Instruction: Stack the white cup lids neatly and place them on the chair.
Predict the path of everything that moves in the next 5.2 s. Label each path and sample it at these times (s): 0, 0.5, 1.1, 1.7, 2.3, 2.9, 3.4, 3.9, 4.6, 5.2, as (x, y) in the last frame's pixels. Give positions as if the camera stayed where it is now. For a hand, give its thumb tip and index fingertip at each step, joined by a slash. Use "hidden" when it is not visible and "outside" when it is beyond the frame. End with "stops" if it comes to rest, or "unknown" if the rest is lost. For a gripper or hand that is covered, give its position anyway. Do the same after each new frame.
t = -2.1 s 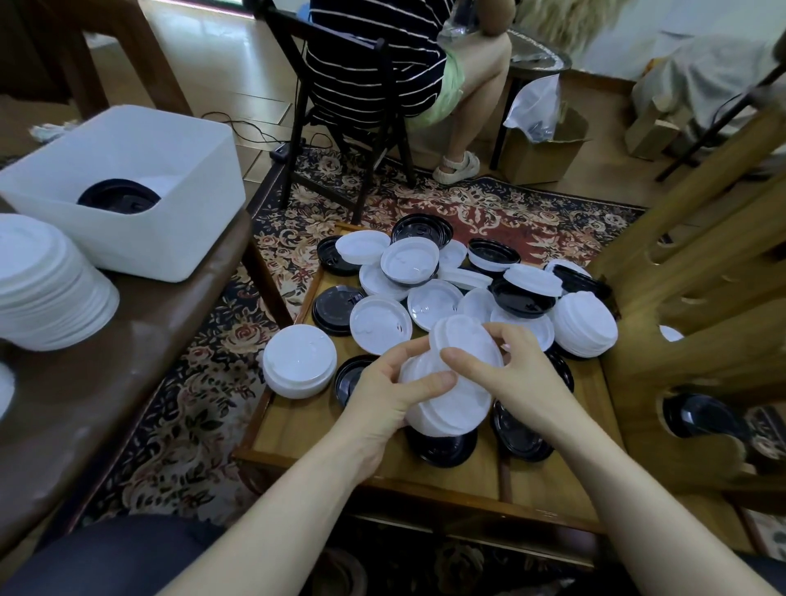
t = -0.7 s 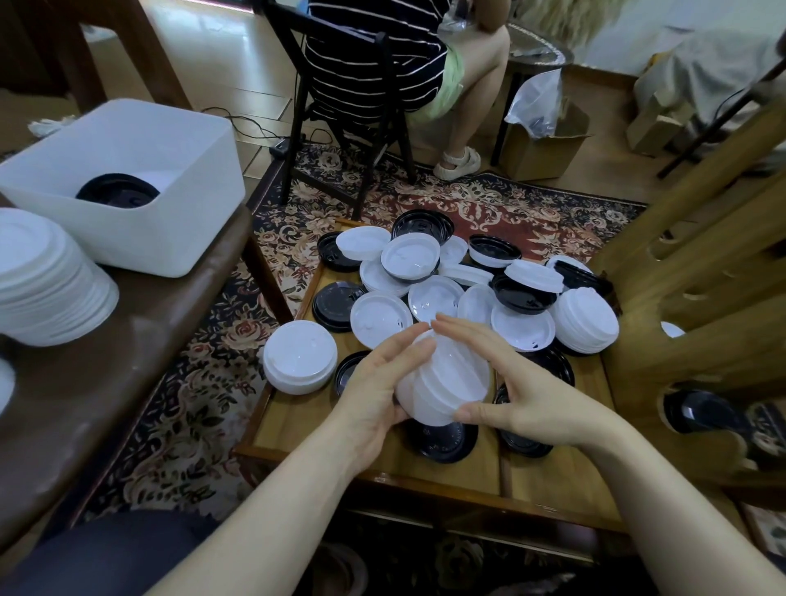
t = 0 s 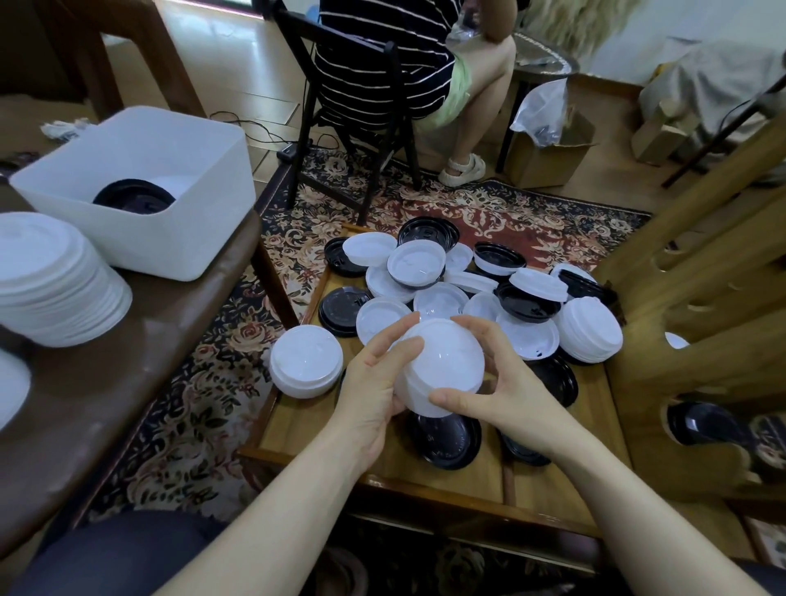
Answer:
stack of white cup lids: (437, 371) (359, 321) (291, 273) (326, 284) (387, 320) (391, 309) (326, 272) (318, 264) (337, 271) (344, 269)
white cup lid: (442, 361) (365, 312) (297, 263) (330, 276) hidden hidden hidden hidden hidden hidden
white cup lid: (306, 355) (305, 356) (304, 357) (381, 332) (405, 297) (391, 294) (322, 256) (311, 249) (319, 253) hidden
white cup lid: hidden hidden hidden (320, 371) (320, 371) (320, 371) (320, 371) (325, 356) (334, 238) (312, 240)
left hand: (424, 342)/(425, 318) (358, 301)/(356, 257) (287, 254)/(268, 219) (322, 264)/(307, 232) (365, 282)/(382, 270) (381, 290)/(387, 258) (315, 256)/(312, 223) (303, 248)/(295, 215) (327, 248)/(332, 225) (329, 237)/(336, 217)
right hand: (432, 398)/(448, 323) (364, 359)/(385, 286) (305, 389)/(313, 314) (376, 379)/(393, 308) (390, 344)/(415, 259) (381, 343)/(408, 256) (340, 383)/(360, 309) (337, 397)/(341, 319) (357, 291)/(386, 216) (331, 293)/(356, 226)

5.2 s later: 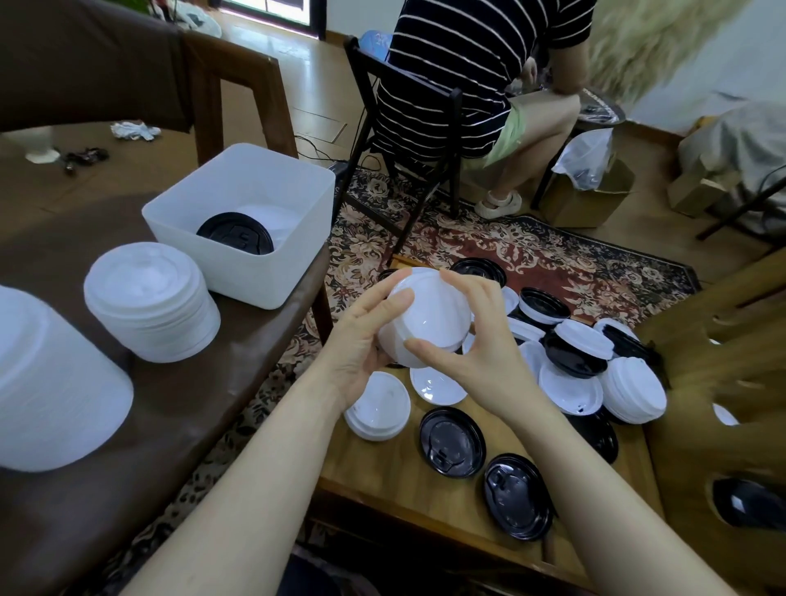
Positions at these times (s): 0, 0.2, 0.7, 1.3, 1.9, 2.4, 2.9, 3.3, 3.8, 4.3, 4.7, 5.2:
stack of white cup lids: (424, 320) (423, 319) (393, 306) (380, 301) (392, 309) (410, 323) (425, 317) (422, 317) (389, 298) (386, 299) (394, 305) (423, 325)
white cup lid: (430, 311) (429, 309) (397, 298) (384, 291) (399, 299) (411, 306) hidden hidden hidden hidden hidden hidden
white cup lid: (378, 402) (378, 402) (378, 402) (376, 403) (457, 350) (458, 303) (432, 308) (429, 307) (391, 285) (389, 287) (400, 294) hidden
white cup lid: hidden hidden hidden hidden (382, 407) (382, 407) (382, 407) (382, 407) (380, 407) (399, 393) (470, 341) (437, 299)
left hand: (418, 292)/(420, 270) (419, 293)/(414, 263) (386, 285)/(382, 255) (370, 279)/(361, 249) (382, 285)/(376, 256) (409, 293)/(412, 272) (417, 295)/(419, 268) (415, 293)/(417, 262) (374, 279)/(370, 250) (371, 279)/(368, 250) (381, 284)/(377, 256) (401, 278)/(422, 277)
right hand: (411, 341)/(435, 278) (414, 343)/(434, 277) (402, 368)/(431, 298) (369, 427)/(380, 363) (442, 377)/(473, 323) (449, 337)/(471, 276) (421, 343)/(446, 281) (421, 345)/(444, 286) (379, 429)/(389, 363) (391, 422)/(405, 360) (458, 370)/(479, 317) (433, 333)/(455, 269)

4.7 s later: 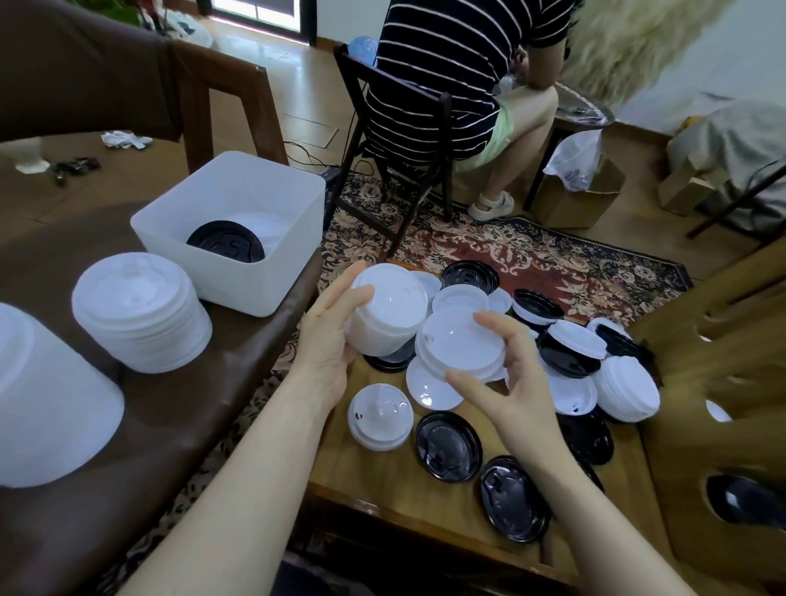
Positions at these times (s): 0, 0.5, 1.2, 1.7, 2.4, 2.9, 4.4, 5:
stack of white cup lids: (386, 310) (415, 329) (404, 311) (370, 296) (410, 331) (420, 328) (386, 326) (454, 364)
white cup lid: (461, 344) (426, 303) (407, 299) (370, 282) hidden hidden hidden hidden
white cup lid: (381, 415) (381, 415) (381, 415) (375, 416) (448, 313) (427, 317) (395, 311) (459, 340)
white cup lid: (432, 387) (432, 387) (432, 387) (432, 387) (432, 387) (432, 387) (444, 371) (509, 339)
left hand: (373, 289)/(368, 261) (392, 282)/(413, 281) (398, 287)/(393, 254) (352, 269)/(348, 249) (407, 291)/(417, 277) (427, 302)/(422, 275) (376, 299)/(370, 274) (449, 331)/(443, 309)
right hand: (450, 374)/(471, 319) (425, 337)/(445, 273) (402, 338)/(443, 278) (373, 445)/(376, 376) (449, 355)/(459, 267) (420, 352)/(433, 282) (449, 378)/(443, 387) (531, 358)/(514, 333)

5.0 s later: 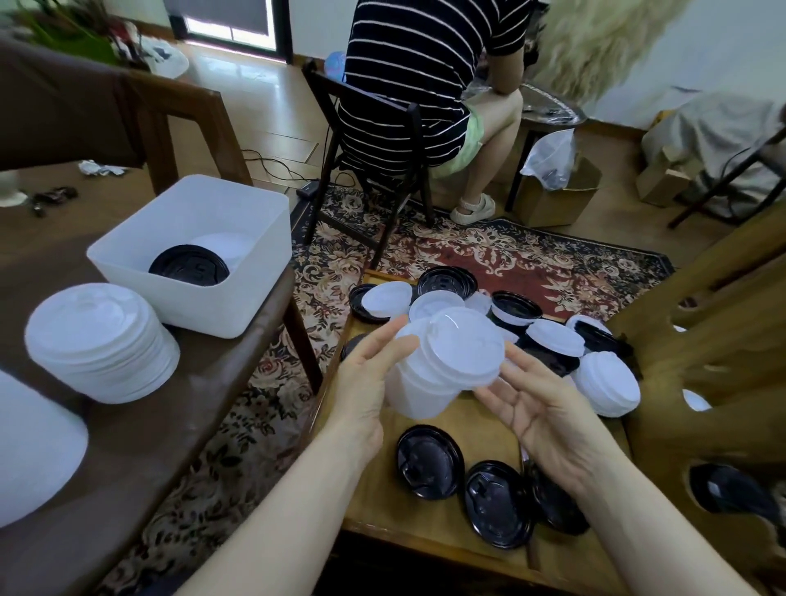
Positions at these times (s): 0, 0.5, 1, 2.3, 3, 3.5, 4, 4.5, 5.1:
stack of white cup lids: (424, 372) (459, 380) (481, 385) (467, 392) (490, 394) (516, 383) (509, 411) (506, 405) (515, 387)
white cup lid: (418, 350) (466, 361) hidden hidden hidden hidden hidden hidden hidden
white cup lid: (463, 347) (506, 372) (508, 366) (477, 383) (502, 381) (529, 369) hidden hidden hidden
white cup lid: (610, 381) (610, 381) (610, 381) (610, 381) (606, 380) (624, 385) (544, 392) (533, 382) (528, 375)
left hand: (416, 340)/(410, 319) (457, 349)/(450, 326) (493, 377)/(463, 332) (465, 378)/(458, 354) (484, 368)/(475, 348) (511, 353)/(504, 345) (505, 367)/(501, 361) (493, 357)/(502, 370) (502, 365)/(499, 350)
right hand: (497, 362)/(482, 338) (499, 358)/(498, 343) (503, 356)/(500, 344) (489, 382)/(478, 354) (594, 374)/(623, 348) (595, 397)/(640, 349) (548, 438)/(530, 353) (519, 428)/(511, 360) (512, 422)/(528, 337)

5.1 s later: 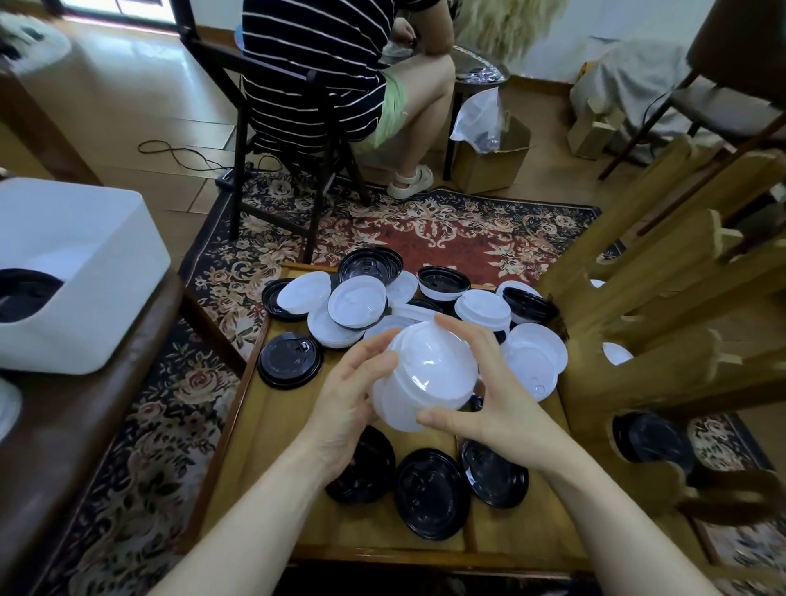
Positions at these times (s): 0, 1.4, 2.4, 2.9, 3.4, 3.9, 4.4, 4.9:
stack of white cup lids: (422, 377) (415, 385) (419, 404) (419, 395) (411, 381) (414, 386) (408, 386) (360, 358)
white cup lid: (538, 348) (506, 349) (444, 384) (445, 370) (459, 347) (447, 365) (430, 371) (368, 335)
left hand: (402, 357)/(408, 338) (408, 364)/(410, 330) (401, 364)/(419, 347) (422, 378)/(418, 337) (400, 369)/(404, 324) (405, 384)/(408, 331) (411, 373)/(408, 329) (337, 339)/(347, 306)
right hand: (418, 417)/(432, 320) (482, 380)/(504, 306) (452, 432)/(419, 346) (446, 415)/(424, 333) (469, 392)/(451, 310) (454, 409)/(433, 329) (426, 419)/(416, 334) (388, 334)/(384, 308)

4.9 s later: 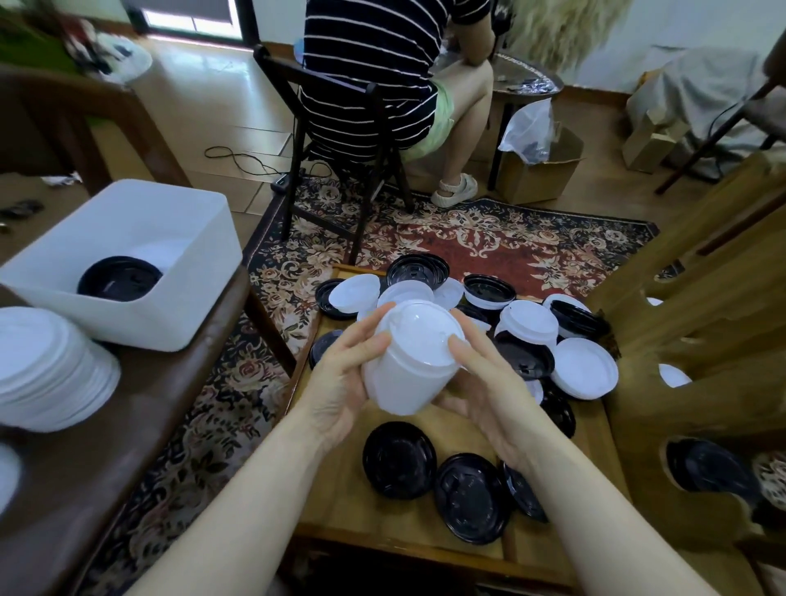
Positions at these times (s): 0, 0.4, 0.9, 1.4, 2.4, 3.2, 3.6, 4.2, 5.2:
stack of white cup lids: (411, 358) (334, 376) (329, 400) (323, 393) stops
white cup lid: (421, 335) (344, 357) (330, 385) (323, 377) stops
white cup lid: (511, 389) (511, 389) (511, 389) (511, 389) (490, 383) (456, 411) (432, 381) (424, 386) (449, 389)
white cup lid: hidden (474, 358) (474, 358) (474, 358) (474, 358) (474, 358) (477, 357) (489, 366) (476, 374)
left hand: (393, 338)/(401, 308) (321, 358)/(329, 331) (328, 396)/(324, 366) (322, 389)/(307, 347) (459, 393)/(450, 359) (449, 411)/(455, 382) (432, 388)/(420, 358) (418, 376)/(400, 355) (445, 380)/(440, 339)
right hand: (442, 337)/(436, 311) (357, 360)/(353, 349) (336, 387)/(345, 369) (352, 386)/(358, 365) (519, 373)/(502, 375) (471, 392)/(463, 380) (473, 360)/(472, 362) (497, 362)/(496, 369) (489, 370)/(481, 359)

